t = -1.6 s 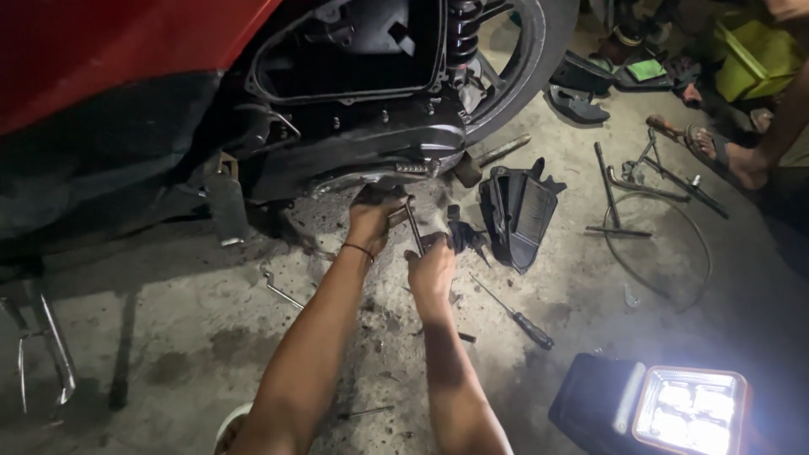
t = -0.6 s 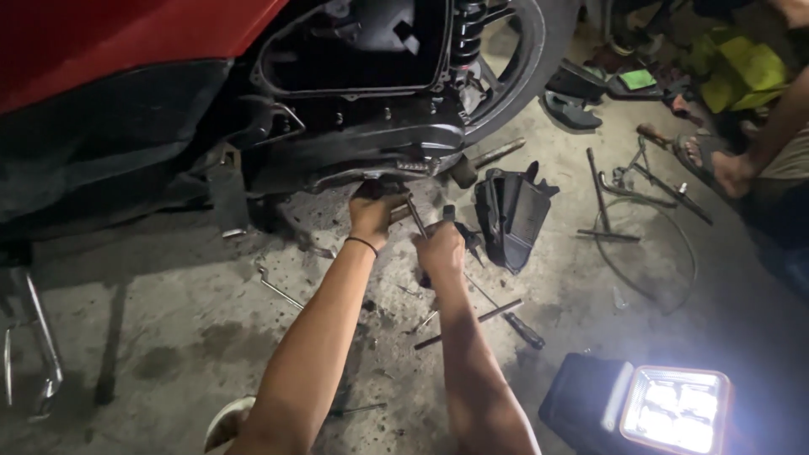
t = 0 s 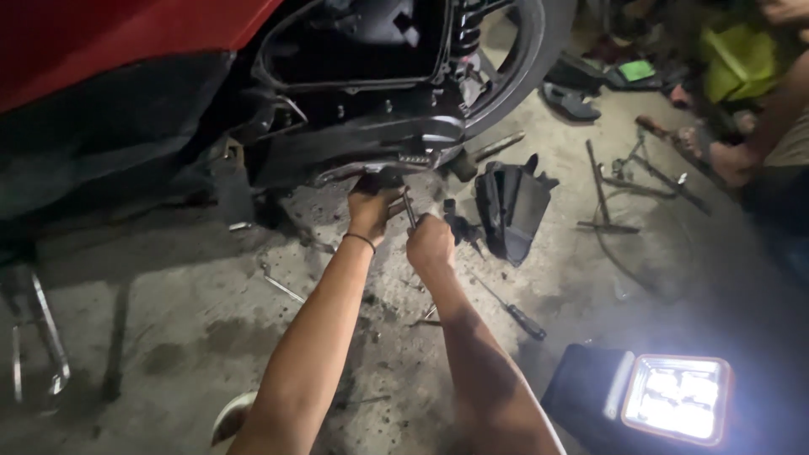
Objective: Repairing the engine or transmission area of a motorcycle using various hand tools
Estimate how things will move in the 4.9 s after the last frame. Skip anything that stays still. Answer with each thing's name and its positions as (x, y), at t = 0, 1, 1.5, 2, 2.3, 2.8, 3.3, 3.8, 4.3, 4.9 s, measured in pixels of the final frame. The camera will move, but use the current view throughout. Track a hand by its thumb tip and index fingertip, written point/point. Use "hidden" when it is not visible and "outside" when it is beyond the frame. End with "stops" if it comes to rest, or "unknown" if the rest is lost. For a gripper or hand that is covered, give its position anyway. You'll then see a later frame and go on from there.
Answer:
T-handle socket wrench: (429, 250) (424, 249) (422, 250) (429, 261) (460, 302) (453, 327) (443, 328) (447, 322) (440, 324) (441, 305)
left hand: (408, 190)/(393, 174) (417, 196)/(412, 193) (415, 194)/(404, 189) (411, 206)/(400, 200) (388, 288)/(390, 281) (411, 275)/(410, 278) (412, 280)/(412, 277) (432, 256)/(426, 241) (419, 239)/(413, 233) (422, 224)/(421, 224)
right hand: (414, 232)/(419, 233) (413, 229)/(416, 232) (409, 225)/(421, 227) (422, 242)/(432, 241) (451, 280)/(456, 285) (450, 306)/(453, 308) (438, 310)/(443, 310) (436, 261)/(439, 259) (443, 317)/(454, 317) (443, 301)/(445, 296)

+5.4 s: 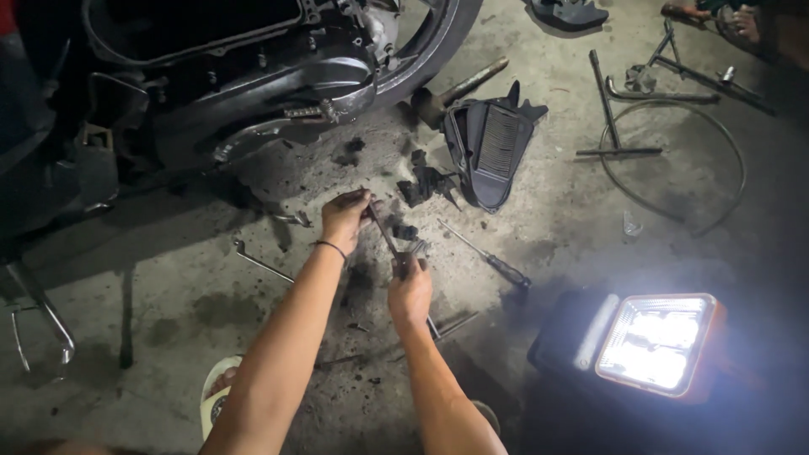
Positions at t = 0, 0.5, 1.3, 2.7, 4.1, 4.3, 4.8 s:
T-handle socket wrench: (403, 269) (388, 266) (424, 157) (421, 142) (422, 140) (410, 145) (418, 140)
left hand: (373, 191)/(366, 191) (360, 185)/(357, 185) (387, 92)/(379, 90) (380, 76)/(371, 65) (412, 109)/(408, 107) (416, 115)/(410, 111) (422, 111)/(408, 118)
right hand: (397, 264)/(401, 260) (380, 253)/(381, 249) (418, 157)/(421, 150) (402, 132)/(411, 129) (428, 155)/(434, 145) (407, 151)/(419, 142) (408, 164)/(433, 152)

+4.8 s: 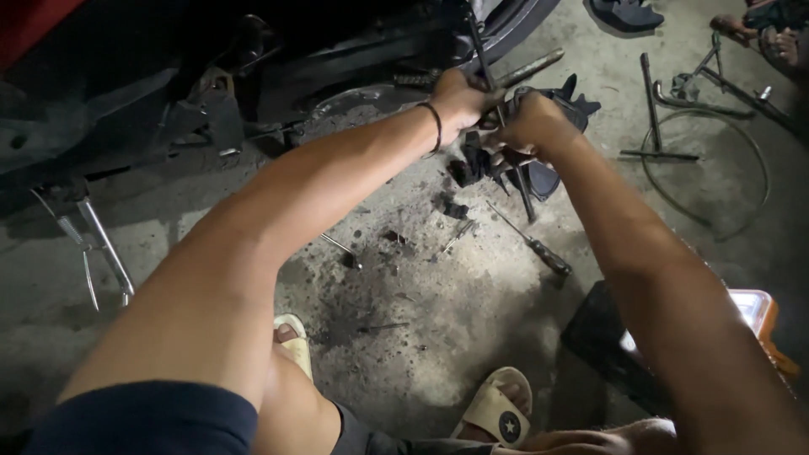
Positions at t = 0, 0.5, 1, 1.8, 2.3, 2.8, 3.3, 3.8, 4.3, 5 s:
T-handle socket wrench: (501, 120) (493, 119) (494, 119) (497, 117) (497, 116) (500, 110) (507, 109) (511, 125) (576, 150) (584, 187)
left hand: (510, 92)/(492, 97) (496, 100)/(494, 88) (504, 92)/(484, 88) (505, 96)/(490, 87) (510, 88)/(503, 83) (517, 76)/(497, 82) (503, 85)/(502, 85) (506, 93)/(497, 110) (458, 231)/(466, 222) (444, 231)/(445, 224)
right hand: (490, 142)/(513, 133) (496, 130)/(508, 130) (483, 138)/(503, 126) (482, 141)/(505, 122) (493, 118)/(504, 111) (493, 126)/(512, 114) (511, 119)/(514, 116) (523, 128)/(525, 130) (560, 170)/(572, 148) (576, 183)/(583, 190)

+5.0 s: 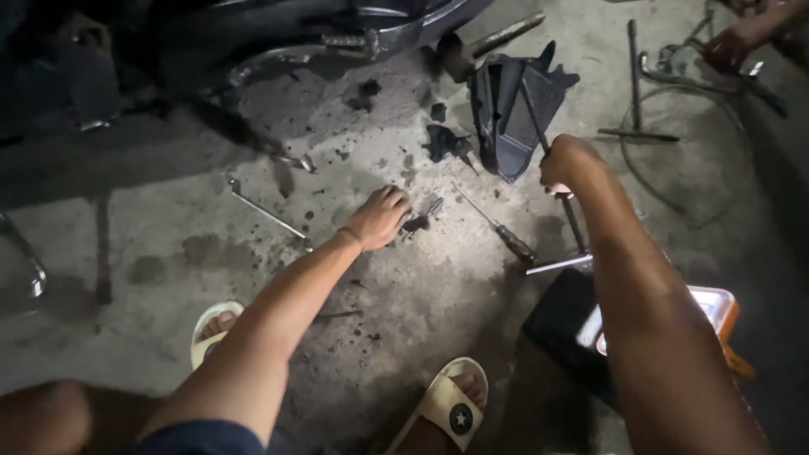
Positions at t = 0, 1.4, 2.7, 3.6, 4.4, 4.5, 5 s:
T-handle socket wrench: (554, 171) (452, 143) (442, 143) (448, 160) (444, 158) (445, 157) (460, 151)
folded black strip: (416, 224) (416, 224) (416, 224) (416, 224) (416, 224) (416, 224) (424, 252)
dark greasy rag scrap: hidden (361, 233) (361, 233) (361, 233) (381, 268) (380, 286) (371, 278)
left hand: (404, 215)/(406, 207) (318, 268)/(313, 231) (337, 248)/(303, 206) (306, 201)/(262, 166) (376, 261)/(361, 214) (378, 275)/(370, 230) (432, 290)/(435, 269)
right hand: (545, 166)/(553, 174) (444, 144)/(450, 135) (432, 144)/(441, 136) (439, 164)/(451, 150) (432, 168)/(450, 155) (436, 166)/(454, 151) (454, 141)/(463, 153)

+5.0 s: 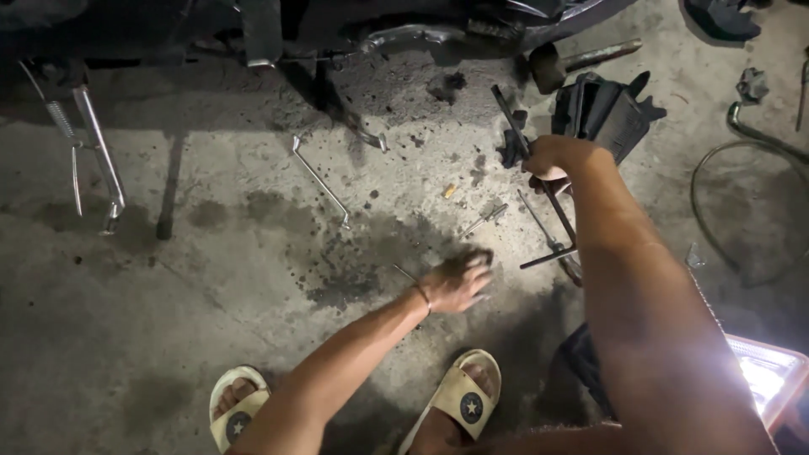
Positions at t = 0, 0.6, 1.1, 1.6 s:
T-handle socket wrench: (536, 168) (526, 165) (524, 161) (506, 159)
folded black strip: (480, 259) (457, 274) stops
left hand: (484, 297)/(489, 278) (352, 118)/(350, 122) (254, 45)/(249, 44) (213, 19)/(243, 35)
right hand: (534, 157)/(538, 170) (517, 156)/(523, 168) (517, 165)/(527, 165) (494, 160)/(508, 143)

